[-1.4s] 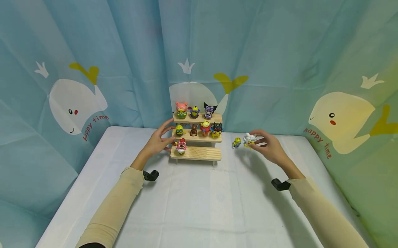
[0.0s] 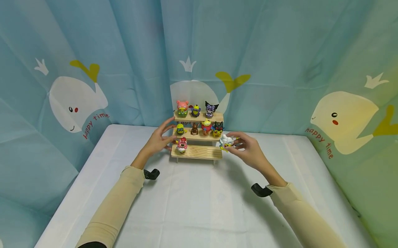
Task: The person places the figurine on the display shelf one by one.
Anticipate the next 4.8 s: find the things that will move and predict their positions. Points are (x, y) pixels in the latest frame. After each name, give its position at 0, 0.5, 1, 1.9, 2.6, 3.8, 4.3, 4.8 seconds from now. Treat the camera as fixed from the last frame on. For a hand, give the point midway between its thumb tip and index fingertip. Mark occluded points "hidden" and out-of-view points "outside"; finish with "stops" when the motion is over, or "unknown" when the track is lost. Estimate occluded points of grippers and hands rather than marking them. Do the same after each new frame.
white and yellow figurine: (226, 142) (209, 143) (197, 146) stops
right hand: (234, 142) (216, 143) (204, 146) (201, 147) (200, 147) (231, 152) (254, 152) (258, 151)

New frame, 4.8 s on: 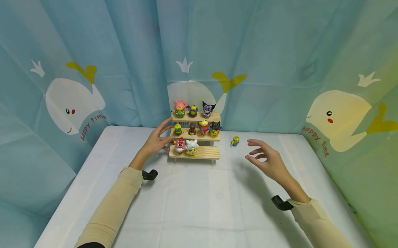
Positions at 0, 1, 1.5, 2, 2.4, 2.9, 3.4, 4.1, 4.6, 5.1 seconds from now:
small green alien figurine in blue: (235, 141) (235, 141) (235, 141) (235, 141) (235, 141) (235, 141) (235, 141) (241, 139) (248, 136) (251, 137)
right hand: (255, 150) (249, 138) (246, 138) (244, 140) (243, 140) (243, 140) (243, 139) (248, 138) (256, 135) (260, 136)

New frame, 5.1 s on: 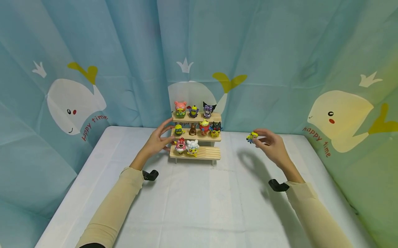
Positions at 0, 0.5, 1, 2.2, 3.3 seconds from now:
small green alien figurine in blue: (252, 137) (247, 138) (234, 140) (208, 149) (206, 150)
right hand: (261, 136) (256, 138) (242, 139) (215, 148) (214, 149)

